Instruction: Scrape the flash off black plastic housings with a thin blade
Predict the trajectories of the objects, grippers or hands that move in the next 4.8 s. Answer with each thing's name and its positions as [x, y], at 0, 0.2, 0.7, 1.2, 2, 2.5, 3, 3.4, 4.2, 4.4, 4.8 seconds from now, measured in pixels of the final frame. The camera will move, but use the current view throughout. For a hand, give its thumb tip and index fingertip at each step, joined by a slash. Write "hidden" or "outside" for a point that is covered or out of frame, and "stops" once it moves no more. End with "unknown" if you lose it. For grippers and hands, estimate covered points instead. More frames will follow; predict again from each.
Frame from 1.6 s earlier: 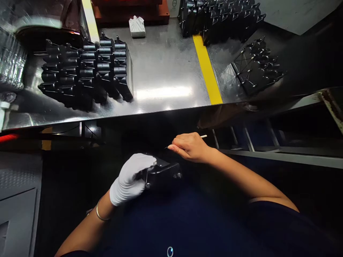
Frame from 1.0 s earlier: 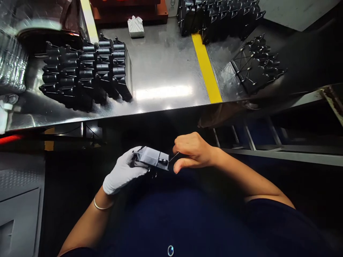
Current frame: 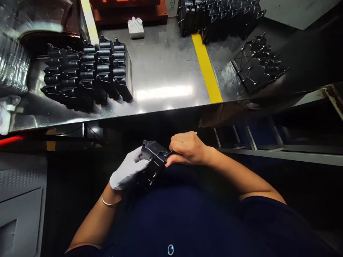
black plastic housing: [152, 163] [152, 164] [156, 166] [154, 138] [144, 146] [144, 149] [144, 149] [138, 152] [146, 151] [146, 151] [151, 167]
thin scraping blade: [182, 144] [183, 148] [184, 153] [184, 137] [168, 140] [171, 136] [169, 143] [167, 161] [172, 149] [172, 151] [188, 142]
left hand: [151, 159]/[154, 152] [152, 162]/[154, 154] [152, 168]/[156, 156] [139, 145]/[126, 132] [144, 146]/[147, 138] [142, 151]/[146, 142] [144, 151]/[149, 144] [142, 161]/[144, 143] [147, 151]/[150, 144] [145, 152]/[150, 145] [151, 155]/[156, 170]
right hand: [164, 168]/[176, 154] [167, 171]/[180, 160] [173, 181]/[185, 166] [168, 139]/[170, 138] [164, 142]/[161, 139] [170, 136]/[171, 139] [165, 142]/[166, 144] [167, 184]/[170, 169] [162, 159]/[173, 156] [167, 158]/[175, 157] [175, 158]/[171, 135]

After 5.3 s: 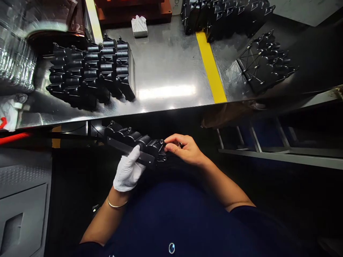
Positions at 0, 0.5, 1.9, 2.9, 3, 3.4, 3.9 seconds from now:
black plastic housing: [135, 143] [138, 146] [148, 152] [142, 146] [141, 145] [151, 148] [145, 147]
thin scraping blade: [178, 146] [191, 137] [180, 138] [167, 137] [164, 140] [174, 135] [168, 143]
left hand: [141, 145]/[139, 134] [140, 146]/[139, 137] [145, 152]/[146, 144] [137, 146]/[138, 134] [137, 147]/[139, 133] [145, 149]/[146, 135] [142, 149]/[144, 134]
right hand: [164, 149]/[162, 147] [179, 133]/[184, 139] [167, 143]/[173, 145] [167, 138]/[163, 144] [163, 140]/[161, 148] [171, 136]/[165, 144] [168, 147]/[164, 148]

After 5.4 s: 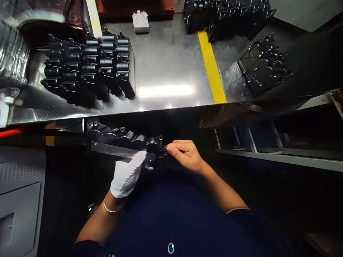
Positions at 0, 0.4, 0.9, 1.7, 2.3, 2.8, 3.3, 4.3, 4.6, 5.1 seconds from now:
black plastic housing: [126, 145] [122, 145] [132, 145] [140, 148] [147, 149] [145, 148] [145, 149] [151, 150] [157, 153] [149, 150]
thin scraping blade: [168, 147] [167, 148] [182, 137] [194, 147] [195, 145] [193, 147] [193, 145] [192, 143] [187, 151] [173, 153]
left hand: [147, 147]/[143, 138] [148, 150]/[139, 136] [148, 147]/[146, 145] unknown
right hand: [167, 149]/[164, 155] [167, 147]/[168, 157] [173, 133]/[170, 126] [172, 165]/[177, 165] [171, 158]/[177, 157] [171, 166]/[181, 164] [170, 164]/[179, 162] [168, 171]/[182, 158] [168, 169]/[162, 156] [160, 158]/[156, 144]

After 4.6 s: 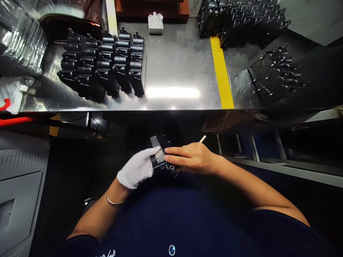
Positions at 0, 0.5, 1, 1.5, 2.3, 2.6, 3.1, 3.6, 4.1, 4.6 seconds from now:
black plastic housing: [162, 153] [154, 149] [156, 166] [157, 167] [160, 168] [161, 171] [159, 167] [160, 171] [159, 166] [162, 166]
thin scraping blade: [193, 153] [178, 154] [175, 153] [171, 159] [172, 157] [172, 159] [175, 152] [173, 165] [172, 158] [178, 164]
left hand: [158, 148]/[166, 153] [143, 140]/[143, 146] [156, 148]/[143, 161] [158, 150]/[145, 162] [157, 150]/[144, 163] [159, 152]/[145, 164] [156, 148]/[141, 162] [158, 150]/[144, 164] [155, 147]/[142, 160] [159, 149]/[146, 162]
right hand: [173, 169]/[167, 156] [165, 158]/[162, 143] [175, 154]/[164, 147] [172, 160]/[163, 152] [171, 155]/[172, 163] [171, 159]/[173, 167] [178, 154]/[171, 156] [173, 163]/[178, 173] [173, 158]/[173, 165] [176, 176]/[178, 172]

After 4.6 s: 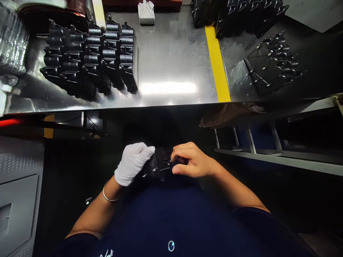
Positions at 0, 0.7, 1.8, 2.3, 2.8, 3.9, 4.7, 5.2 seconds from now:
black plastic housing: [158, 163] [157, 155] [150, 158] [151, 156] [153, 151] [167, 105] [136, 55] [136, 55]
thin scraping blade: [174, 160] [172, 149] [183, 143] [182, 147] [182, 150] [186, 104] [319, 99] [215, 104]
black plastic housing: [262, 71] [262, 71] [262, 71] [262, 71] [262, 71] [262, 71] [280, 63] [193, 91]
left hand: [155, 147]/[142, 160] [152, 139]/[145, 154] [151, 134]/[155, 147] [149, 134]/[152, 147] [146, 135]/[147, 148] [144, 123]/[148, 117] [159, 134]/[159, 135] [173, 119]/[166, 112]
right hand: [172, 173]/[174, 168] [163, 159]/[171, 153] [170, 142]/[170, 145] [169, 146]/[168, 150] [169, 152]/[168, 158] [165, 111]/[168, 100] [288, 66]/[297, 58] [200, 105]/[203, 103]

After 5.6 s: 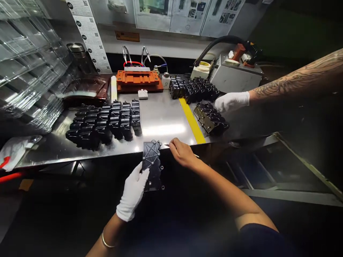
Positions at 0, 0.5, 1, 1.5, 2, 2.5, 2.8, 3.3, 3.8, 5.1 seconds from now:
thin scraping blade: [181, 150] [177, 146] [176, 146] [178, 148] [176, 156] [178, 158] [178, 157] [178, 159] [178, 163] [174, 201]
black plastic housing: [152, 166] [150, 168] [149, 169] [150, 169] [149, 169] [150, 169] [149, 168] [149, 169] [149, 169] [137, 176]
left hand: [150, 168]/[150, 161] [147, 170]/[150, 162] [147, 171]/[149, 160] [147, 171]/[149, 161] [146, 172]/[149, 160] [147, 171]/[149, 160] [147, 171]/[149, 160] [147, 171]/[149, 160] [147, 171]/[149, 161] [139, 185]/[137, 175]
right hand: [170, 145]/[169, 147] [160, 144]/[164, 146] [161, 144]/[165, 146] [162, 144]/[166, 147] [162, 156]/[166, 159] [163, 156]/[166, 159] [163, 156]/[166, 159] [164, 157]/[167, 160] [165, 159]/[168, 163] [168, 180]/[166, 184]

